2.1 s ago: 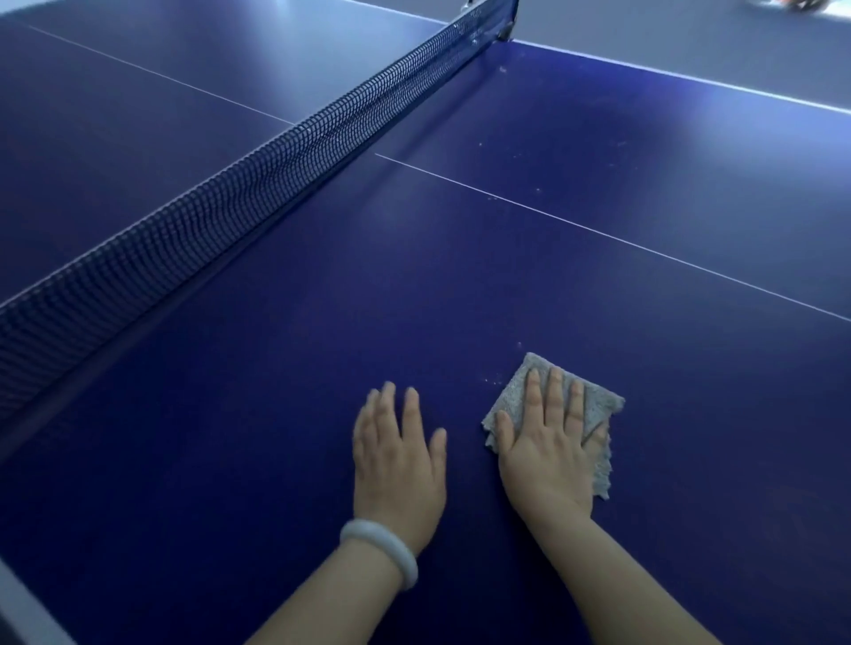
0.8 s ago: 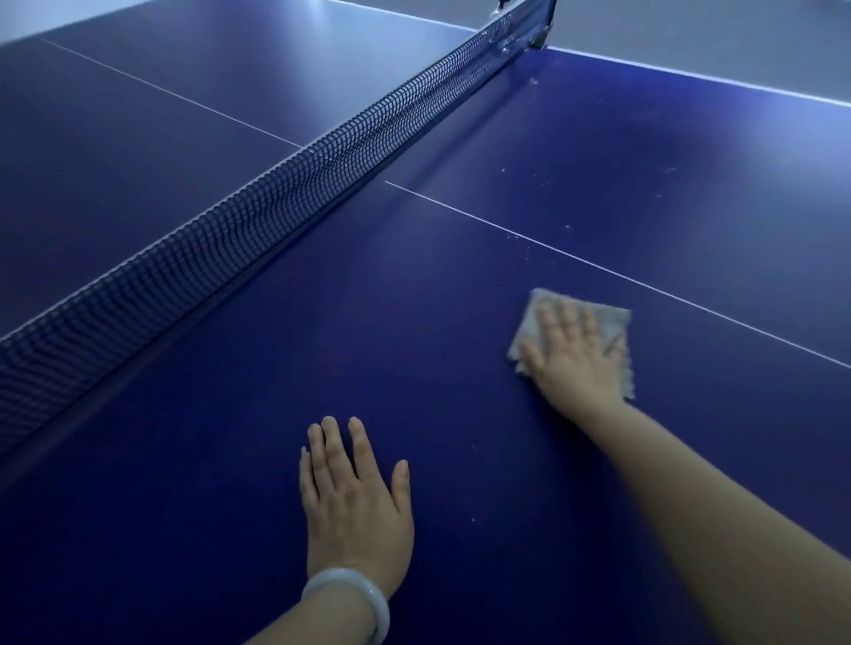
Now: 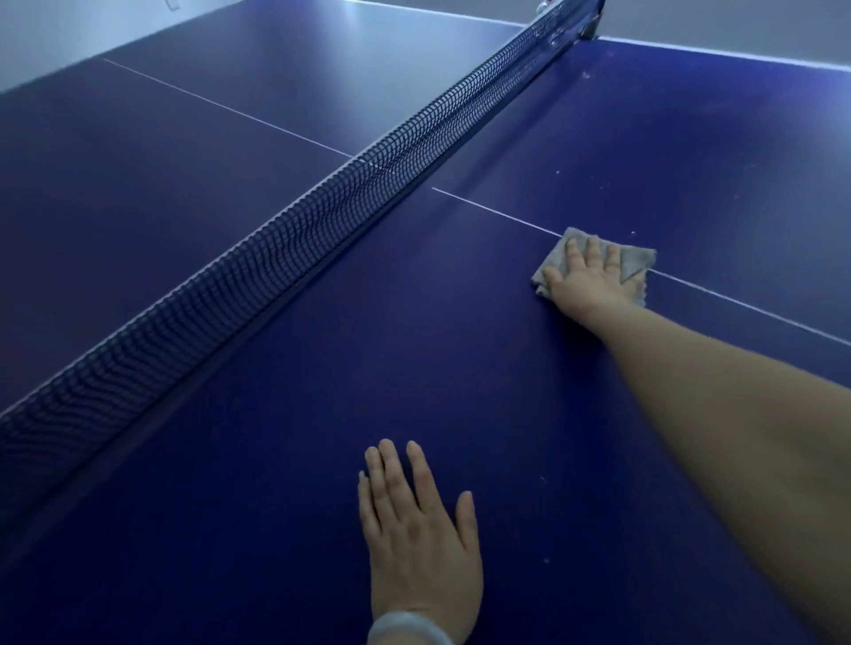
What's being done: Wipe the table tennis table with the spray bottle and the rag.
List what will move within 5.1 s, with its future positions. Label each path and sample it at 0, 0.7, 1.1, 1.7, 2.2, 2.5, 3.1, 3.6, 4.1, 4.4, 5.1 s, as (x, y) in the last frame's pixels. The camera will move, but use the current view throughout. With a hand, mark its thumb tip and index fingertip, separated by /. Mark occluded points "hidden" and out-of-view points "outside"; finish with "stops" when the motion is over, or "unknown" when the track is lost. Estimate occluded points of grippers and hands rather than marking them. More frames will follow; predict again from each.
gray cleaning rag: (594, 273) (649, 526) (636, 534) (638, 550) (573, 415) (492, 295) (482, 484) (527, 570) outside outside outside
left hand: (458, 488)/(407, 475) (464, 495)/(403, 448) (365, 570)/(344, 489) (320, 598)/(270, 453) (330, 589)/(272, 447) (327, 594)/(273, 448) (326, 594)/(265, 447) outside/(183, 533) outside/(174, 560) outside/(169, 558) outside
right hand: (550, 267)/(573, 240) (586, 493)/(636, 448) (576, 507)/(623, 460) (576, 506)/(637, 472) (521, 392)/(561, 358) (443, 294)/(474, 267) (430, 475)/(470, 421) (464, 522)/(523, 487) outside/(390, 623) outside outside

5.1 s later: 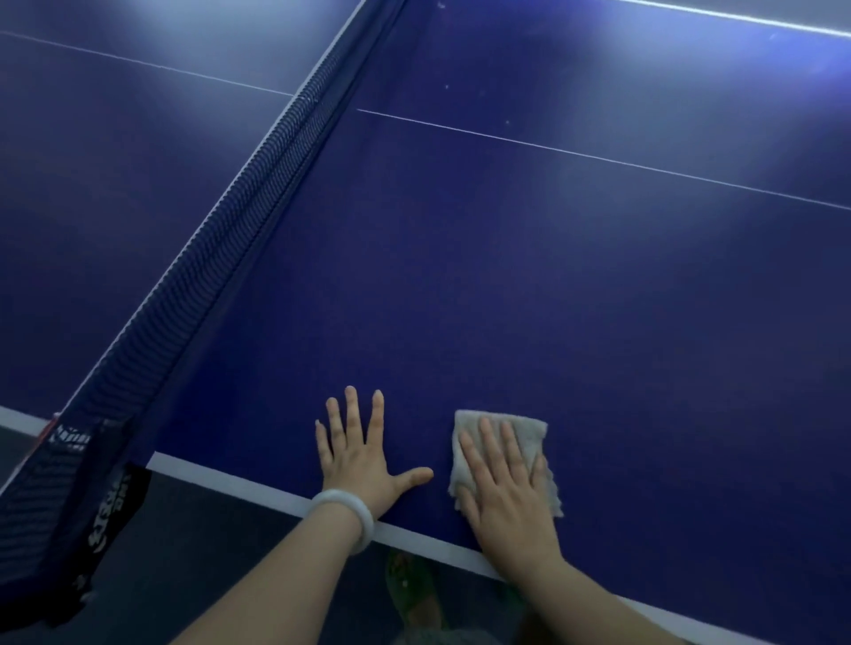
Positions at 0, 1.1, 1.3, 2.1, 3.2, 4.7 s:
gray cleaning rag: (503, 463) (718, 581) (683, 593) outside outside outside
left hand: (433, 465)/(369, 390) (550, 591)/(538, 471) (557, 576)/(541, 472) outside outside outside
right hand: (465, 486)/(473, 432) (670, 558)/(718, 535) (644, 609)/(643, 551) outside outside outside

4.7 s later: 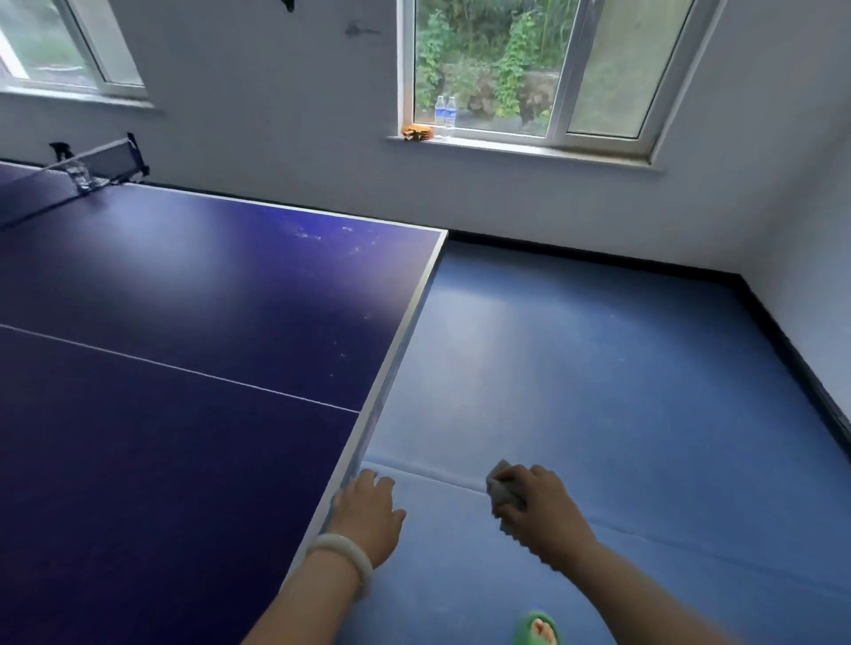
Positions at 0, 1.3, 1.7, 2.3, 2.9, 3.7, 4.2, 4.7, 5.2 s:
gray cleaning rag: (505, 492) (343, 379) (329, 354) (322, 375) (336, 386) (305, 360) (270, 352) (324, 332) (351, 332)
left hand: (401, 504)/(392, 478) (303, 439)/(266, 455) stops
right hand: (506, 510)/(494, 496) (340, 392)/(314, 385) (322, 368)/(303, 353) (313, 395)/(293, 375) (330, 407)/(309, 390) (298, 382)/(275, 366) (258, 370)/(240, 355) (306, 346)/(299, 327) (337, 347)/(325, 330)

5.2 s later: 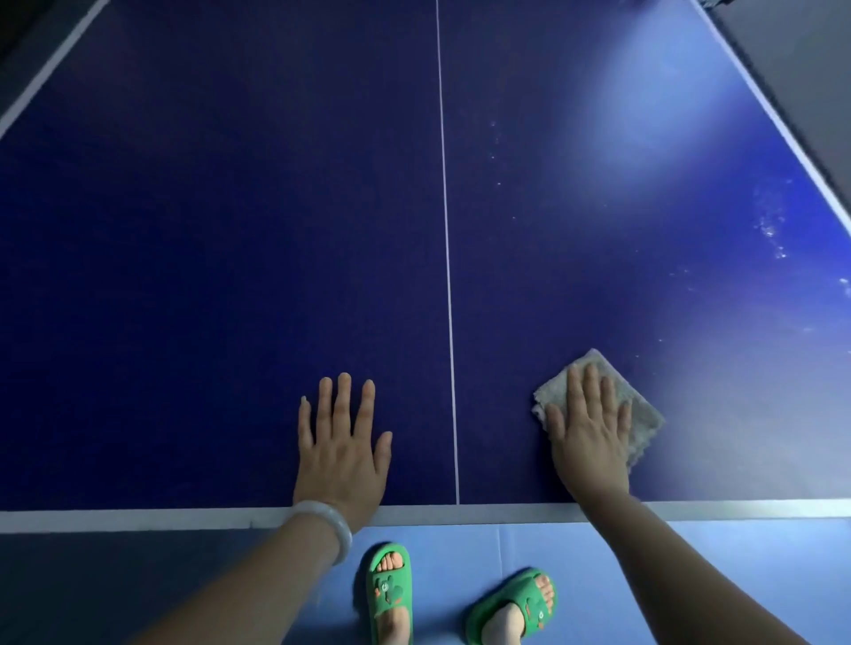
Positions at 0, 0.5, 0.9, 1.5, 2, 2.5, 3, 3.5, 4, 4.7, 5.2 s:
gray cleaning rag: (597, 414) (651, 444) (671, 418) (729, 345) (722, 327) (653, 371) (670, 440) (732, 431) (733, 404) (814, 428) outside
left hand: (384, 434)/(361, 392) (489, 391)/(440, 361) (487, 397)/(438, 371) (491, 394)/(438, 371) (490, 394)/(438, 371) (492, 395)/(439, 372) (548, 382)/(527, 340) (628, 388)/(581, 352) (626, 387)/(580, 351) (716, 376)/(672, 340) (724, 380)/(668, 353)
right hand: (557, 403)/(580, 367) (618, 454)/(618, 409) (638, 442)/(627, 395) (690, 337)/(707, 308) (685, 328)/(696, 296) (623, 390)/(616, 348) (632, 457)/(632, 408) (691, 425)/(714, 389) (696, 396)/(720, 363) (783, 447)/(767, 401) outside/(836, 416)

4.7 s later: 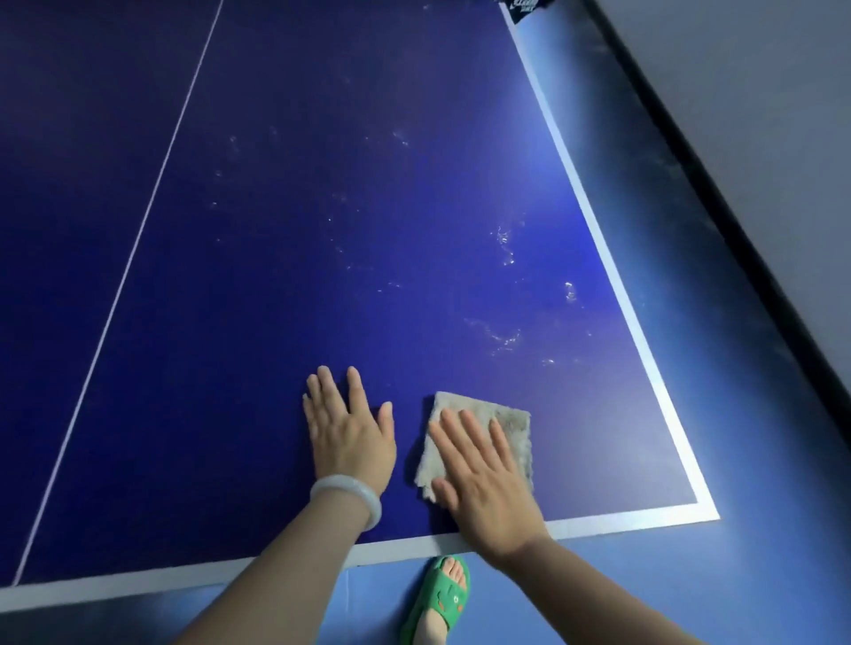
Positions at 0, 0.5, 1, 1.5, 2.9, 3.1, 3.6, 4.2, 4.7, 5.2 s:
gray cleaning rag: (476, 451) (555, 459) (652, 456) (572, 417) (410, 325) (424, 351) (438, 301) (446, 311) (501, 350) (520, 367)
left hand: (383, 401)/(343, 364) (394, 405)/(345, 378) (396, 406)/(347, 377) (391, 408)/(343, 382) (265, 383)/(224, 357) (264, 381)/(224, 361) (265, 385)/(228, 363) (268, 385)/(227, 362) (268, 388)/(225, 362) (292, 401)/(264, 368)
right hand: (440, 476)/(437, 424) (519, 485)/(513, 434) (621, 477)/(606, 431) (536, 420)/(545, 383) (374, 342)/(380, 300) (381, 357)/(399, 324) (400, 299)/(422, 268) (406, 306)/(429, 275) (466, 343)/(490, 313) (488, 370)/(500, 331)

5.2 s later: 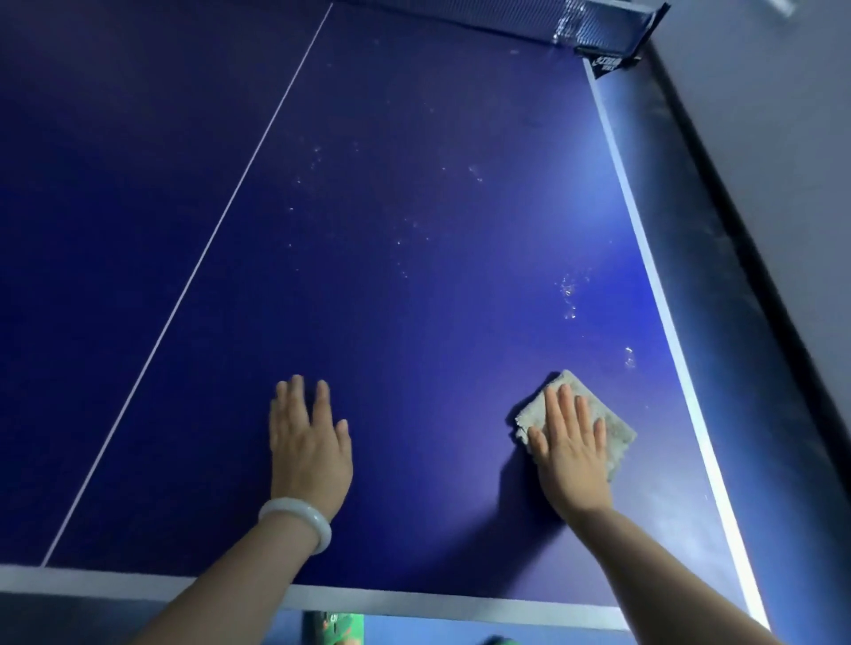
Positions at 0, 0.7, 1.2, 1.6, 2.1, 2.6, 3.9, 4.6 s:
gray cleaning rag: (573, 430) (670, 495) (628, 410) (631, 331) (634, 312) (630, 293) (588, 234) (617, 266)
left hand: (340, 423)/(317, 384) (527, 451)/(483, 420) (532, 451)/(480, 424) (526, 452)/(477, 427) (605, 390)/(545, 412) (584, 392)/(540, 417) (581, 392)/(537, 419) (586, 333)/(550, 338)
right hand: (538, 426)/(556, 388) (645, 525)/(622, 472) (603, 434)/(591, 387) (609, 351)/(598, 315) (628, 339)/(601, 314) (630, 321)/(600, 301) (571, 247)/(558, 222) (622, 290)/(590, 277)

